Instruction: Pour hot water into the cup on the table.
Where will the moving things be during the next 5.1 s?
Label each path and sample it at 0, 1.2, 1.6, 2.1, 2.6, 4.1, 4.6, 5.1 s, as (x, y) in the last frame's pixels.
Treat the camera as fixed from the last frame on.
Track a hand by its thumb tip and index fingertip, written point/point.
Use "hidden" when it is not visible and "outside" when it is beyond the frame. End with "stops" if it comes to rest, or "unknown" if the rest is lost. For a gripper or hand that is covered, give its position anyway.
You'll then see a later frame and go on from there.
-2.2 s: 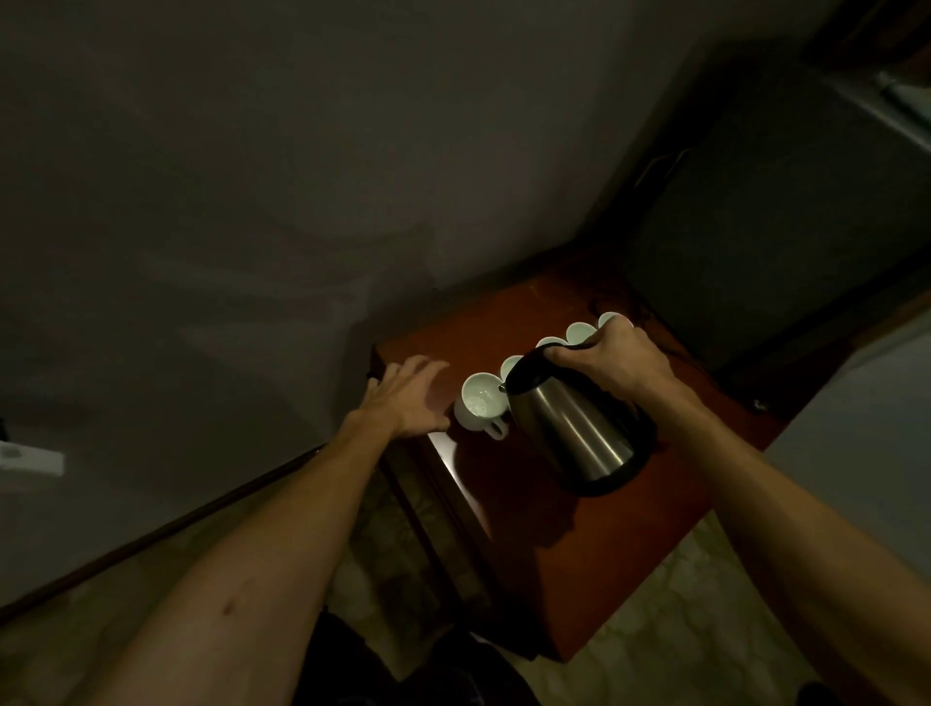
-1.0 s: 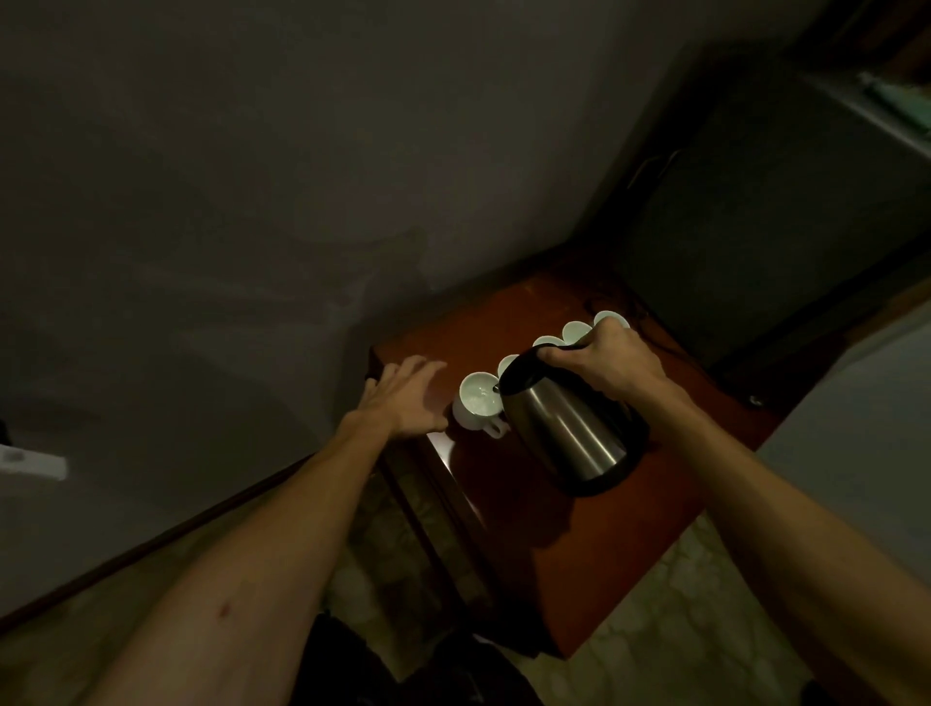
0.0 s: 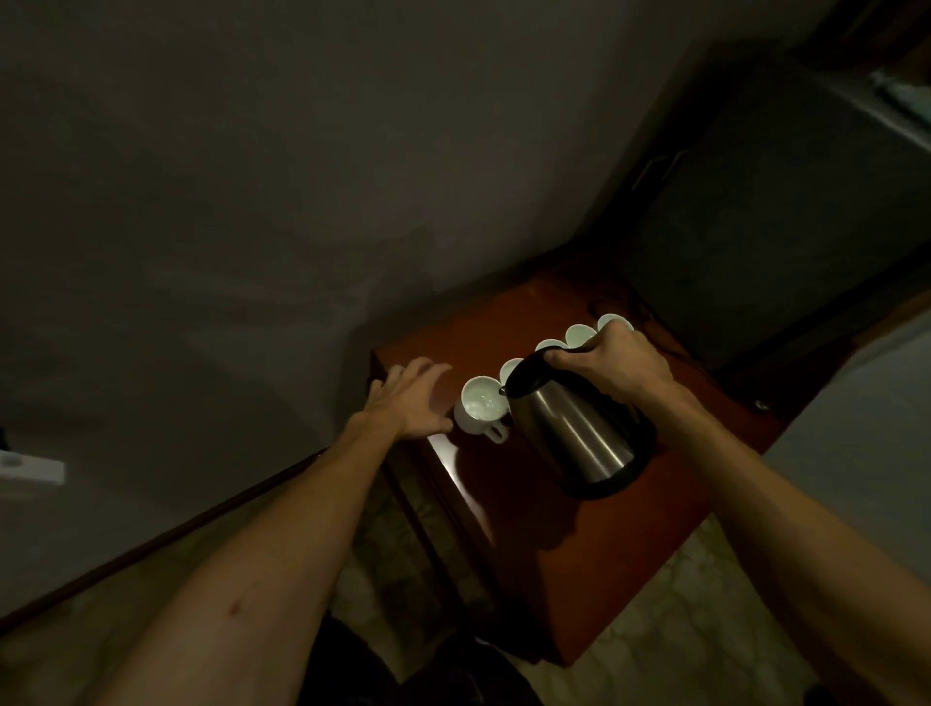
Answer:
right hand: (544, 351)/(578, 364) (543, 355)/(578, 369) (543, 354)/(578, 358) (543, 351)/(581, 358) (543, 352)/(581, 356) (539, 352)/(583, 346) (539, 350)/(586, 348) (544, 353)/(593, 339)

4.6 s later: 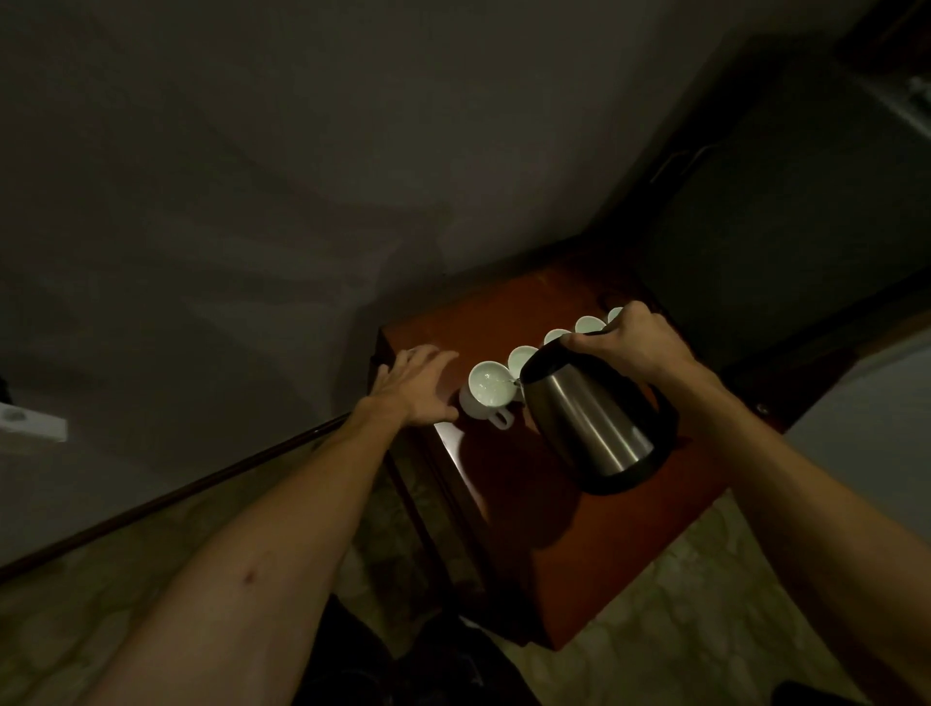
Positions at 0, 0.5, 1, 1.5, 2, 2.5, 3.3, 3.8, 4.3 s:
right hand: (554, 338)/(601, 339) (559, 341)/(609, 331) (557, 339)/(603, 330) (555, 340)/(600, 336) (556, 337)/(601, 328) (559, 337)/(608, 326) (562, 337)/(608, 321) (559, 337)/(605, 324) (559, 339)/(605, 330)

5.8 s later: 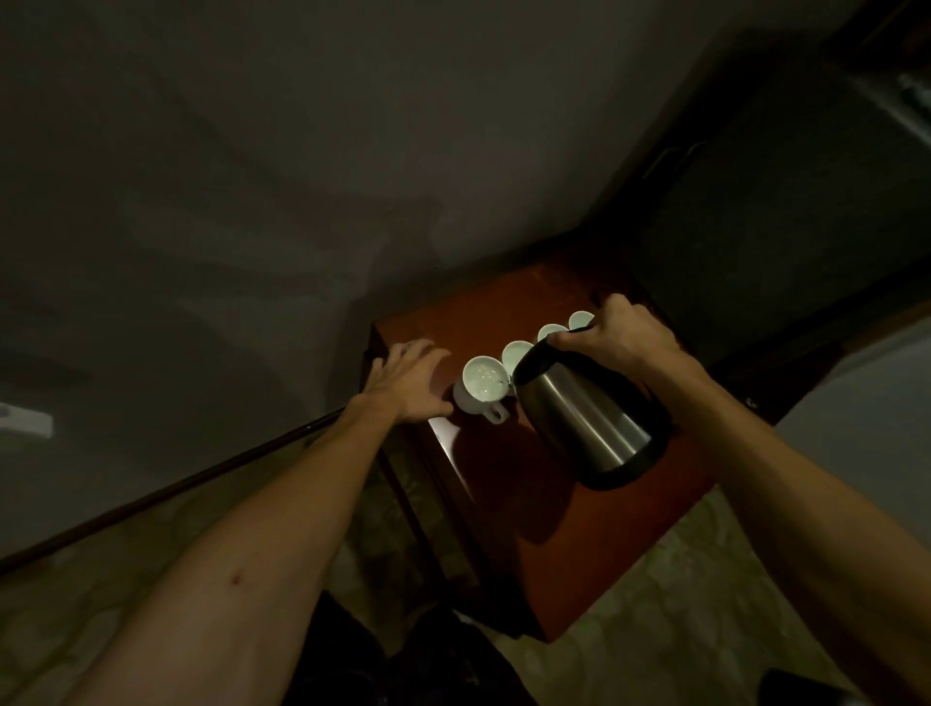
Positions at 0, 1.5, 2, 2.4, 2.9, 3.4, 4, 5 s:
stainless steel electric kettle: (589, 412) (585, 413) (585, 414) (587, 414) (587, 414) (587, 409) (572, 415) (697, 413)
left hand: (451, 409)/(448, 346) (451, 409)/(452, 343) (453, 410)/(455, 345) (453, 411)/(454, 345) (457, 412)/(457, 345) (453, 410)/(455, 345) (472, 413)/(474, 348) (659, 407)/(663, 341)
right hand: (546, 337)/(592, 324) (548, 330)/(595, 321) (549, 330)/(594, 321) (547, 333)/(593, 324) (550, 333)/(597, 321) (547, 331)/(591, 322) (590, 354)/(596, 365) (805, 384)/(763, 378)

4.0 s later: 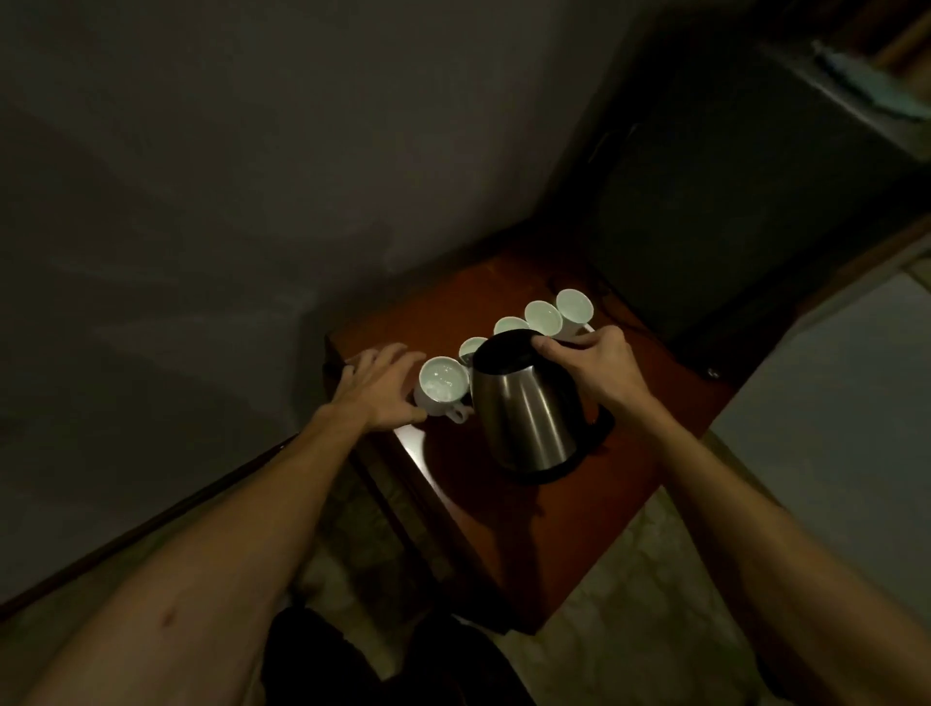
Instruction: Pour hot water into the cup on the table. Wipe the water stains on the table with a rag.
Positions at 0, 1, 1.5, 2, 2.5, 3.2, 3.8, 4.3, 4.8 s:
stainless steel electric kettle: (529, 406) (661, 393) (695, 370) (666, 339) (651, 331) stops
left hand: (427, 416)/(425, 350) (609, 389)/(608, 323) (678, 364)/(665, 306) (670, 351)/(653, 301) (654, 359)/(641, 313) (694, 334)/(687, 280) (911, 155)/outside (920, 112)/(912, 63) outside/(890, 96)
right hand: (536, 344)/(545, 354) (741, 352)/(708, 349) (755, 339)/(745, 337) (715, 318)/(714, 313) (692, 322)/(696, 316) (725, 309)/(725, 290) outside (930, 99)/(924, 82) outside/(895, 105)

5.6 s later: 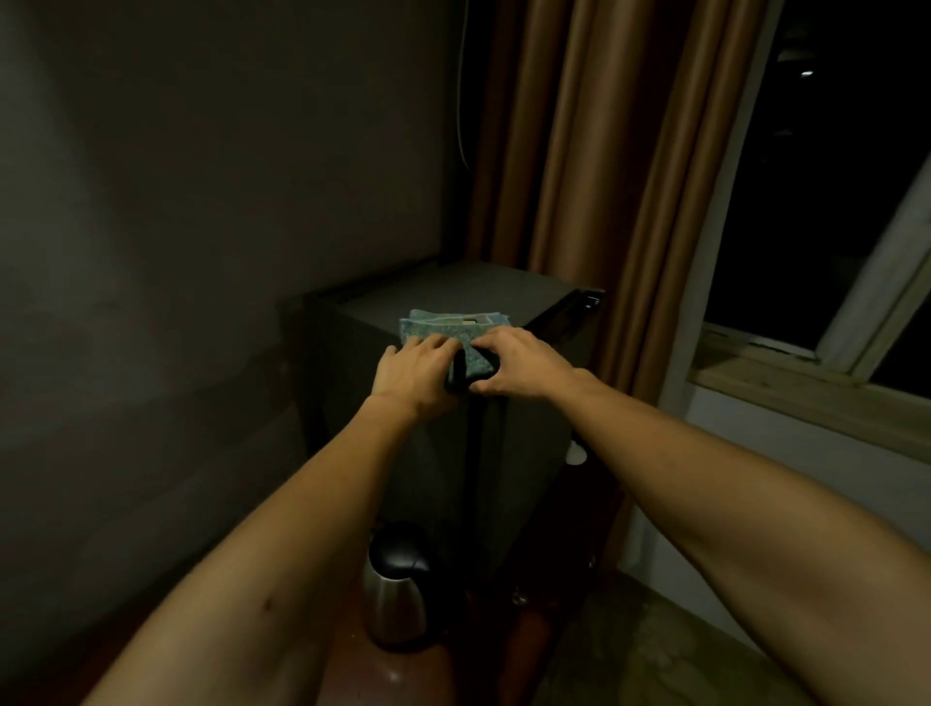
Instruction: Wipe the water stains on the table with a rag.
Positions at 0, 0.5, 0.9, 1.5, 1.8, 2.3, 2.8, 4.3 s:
folded blue rag: (457, 338) (444, 332) (308, 535) outside outside outside outside outside
left hand: (461, 394)/(458, 341) (426, 345)/(428, 323) (260, 495)/(259, 480) outside/(201, 703) outside outside outside outside
right hand: (470, 386)/(473, 337) (462, 338)/(459, 340) (309, 472)/(306, 474) (245, 683)/(244, 681) outside outside outside outside

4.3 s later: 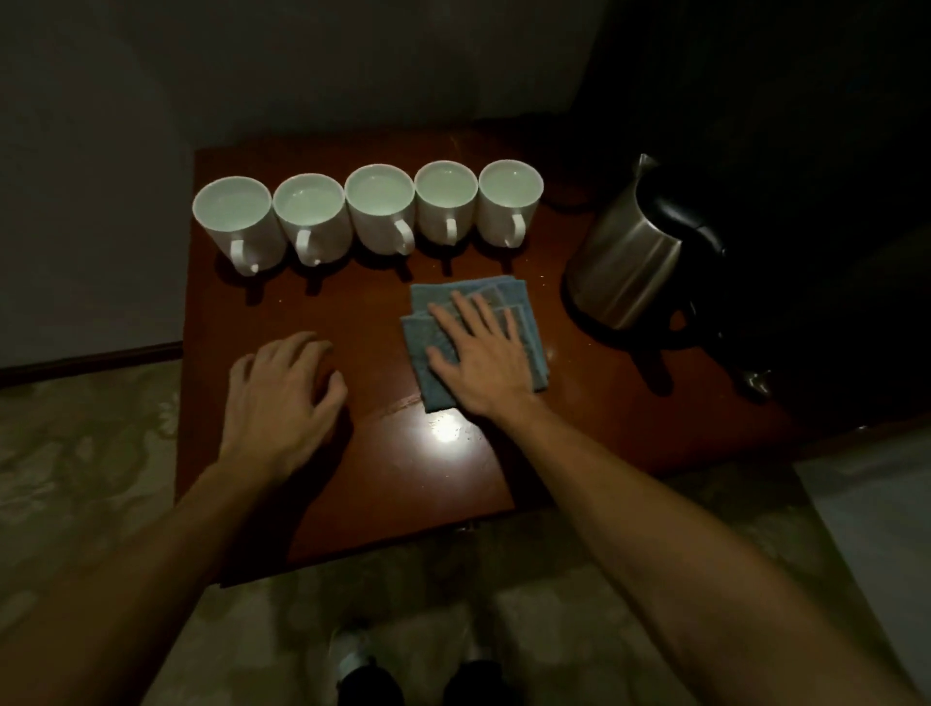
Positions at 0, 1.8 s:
folded blue rag: (474, 341) (574, 397)
left hand: (340, 370)/(329, 348) (676, 209)/(668, 286)
right hand: (427, 344)/(436, 300) (551, 402)/(559, 364)

